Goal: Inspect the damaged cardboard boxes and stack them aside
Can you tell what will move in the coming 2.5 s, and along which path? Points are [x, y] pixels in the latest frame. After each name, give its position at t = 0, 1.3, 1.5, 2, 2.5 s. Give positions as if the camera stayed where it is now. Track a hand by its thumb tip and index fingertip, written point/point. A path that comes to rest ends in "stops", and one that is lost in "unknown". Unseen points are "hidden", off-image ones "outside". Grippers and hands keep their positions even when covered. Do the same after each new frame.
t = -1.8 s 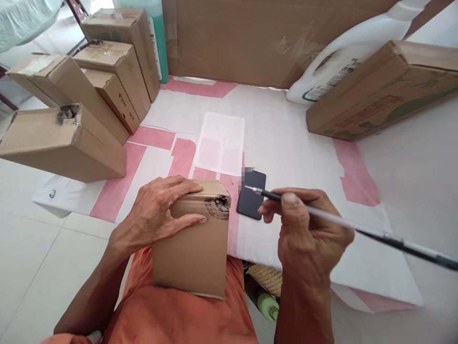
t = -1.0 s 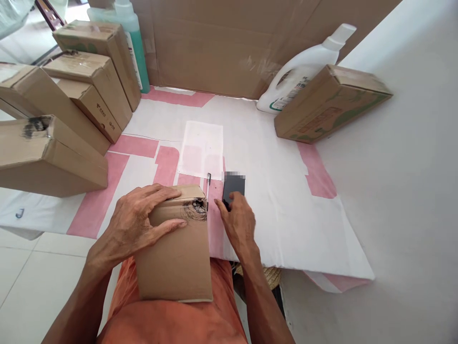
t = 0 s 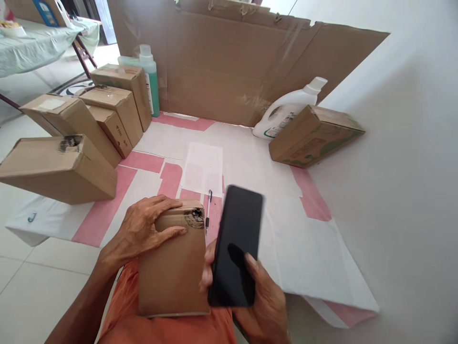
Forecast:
black smartphone: [236, 246] [249, 230] [248, 233] [246, 235] [248, 236]
flat cardboard box with scribbled corner: [174, 261] [174, 258] [175, 256] [175, 251] [170, 238]
left hand: [182, 225]/[183, 205] [182, 219]/[182, 203] [182, 217]/[182, 202] [177, 198]/[175, 186] [130, 230]/[146, 213]
right hand: [250, 246]/[214, 248] [260, 219]/[254, 239] [258, 224]/[263, 246] [253, 232]/[254, 234] [178, 275]/[192, 225]

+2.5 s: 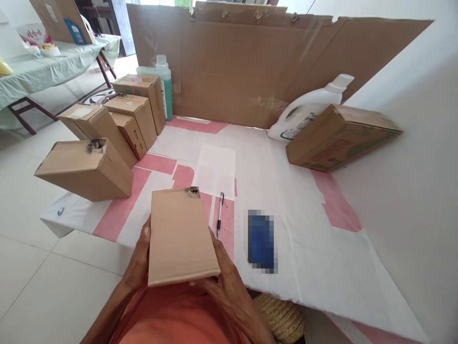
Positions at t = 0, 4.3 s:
flat cardboard box with scribbled corner: [181, 237] [297, 163]
cardboard box with torn black corner: [87, 170] [178, 185]
left hand: [144, 227]/[158, 212] [125, 194]/[150, 183]
right hand: [189, 274]/[203, 226] [210, 197]/[195, 183]

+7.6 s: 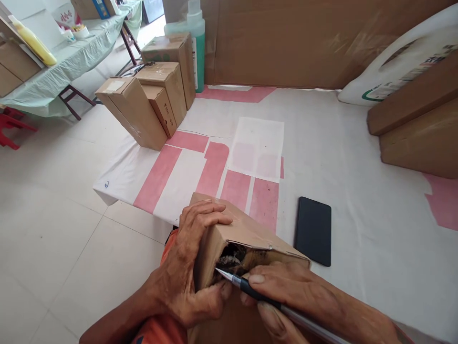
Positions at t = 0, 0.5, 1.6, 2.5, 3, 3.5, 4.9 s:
black and clear pen: hidden [394, 282] [271, 197] stops
black smartphone: [313, 230] [313, 230] [313, 226] outside outside outside [332, 238]
cardboard box with torn black corner: [240, 268] [247, 277] [252, 282] [255, 292] [267, 301] [281, 311] [267, 220]
left hand: [241, 286]/[233, 226] [238, 281]/[232, 222] [232, 258]/[227, 213] [222, 266]/[225, 225] unknown

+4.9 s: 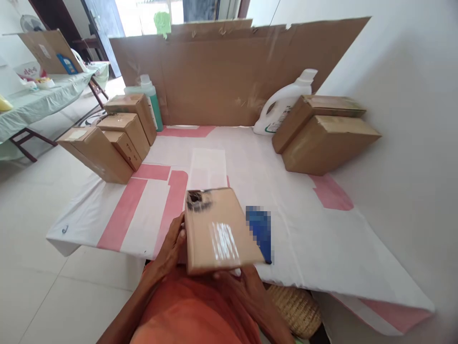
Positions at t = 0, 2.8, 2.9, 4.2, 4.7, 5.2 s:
black and clear pen: [224, 210] [224, 210] [224, 210] [224, 210] [224, 210] [239, 209]
cardboard box with torn black corner: [218, 231] hidden hidden [337, 166] stops
long cardboard box with black-ringed hole: [95, 155] [115, 163] [133, 164] [198, 227] [202, 227] [204, 228]
left hand: [182, 231]/[186, 213] [101, 183]/[117, 177] [123, 196]/[125, 186] [190, 205]/[181, 176] [182, 197]/[186, 189] [203, 214]/[199, 190]
right hand: [220, 272]/[218, 254] [130, 178]/[134, 173] [148, 178]/[147, 179] [211, 192]/[199, 192] [215, 193]/[201, 199] [230, 210]/[234, 218]

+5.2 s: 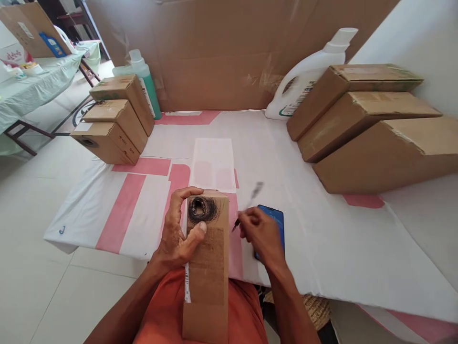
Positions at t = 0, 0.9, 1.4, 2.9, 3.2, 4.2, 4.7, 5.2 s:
black and clear pen: [247, 207] [276, 254] [255, 245] [318, 215] [234, 201] [229, 216] stops
black smartphone: [273, 227] [273, 227] [273, 227] [273, 227] [273, 227] [272, 240] [211, 278] [229, 266]
long cardboard box with black-ringed hole: [208, 266] [199, 265] [199, 264] [206, 262] [199, 261] [198, 266] [195, 266] [191, 267]
left hand: [206, 222]/[200, 192] [201, 220]/[204, 201] [201, 218]/[207, 202] [207, 243]/[203, 195] [195, 234]/[183, 192] [199, 231]/[188, 190] unknown
right hand: [237, 209]/[242, 218] [248, 232]/[239, 219] [210, 213]/[215, 198] [277, 196]/[269, 195] [233, 207]/[241, 219] [265, 237]/[256, 229] [252, 253]/[198, 257] [272, 248]/[204, 263]

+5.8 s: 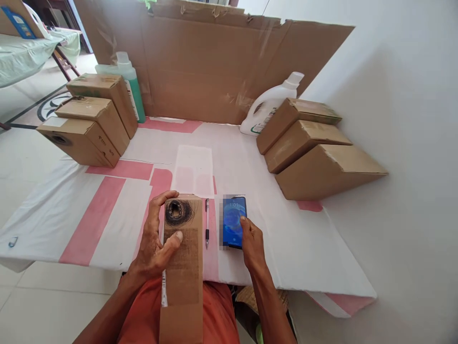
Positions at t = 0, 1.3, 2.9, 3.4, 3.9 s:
long cardboard box with black-ringed hole: [182, 268] [153, 266] [375, 204] hidden hidden
left hand: [181, 231]/[175, 194] [97, 246]/[138, 229] [298, 207]/[281, 199] [64, 151]/[51, 150] unknown
right hand: [242, 214]/[245, 231] [188, 275]/[172, 227] [307, 201]/[328, 201] [164, 176]/[171, 167] unknown

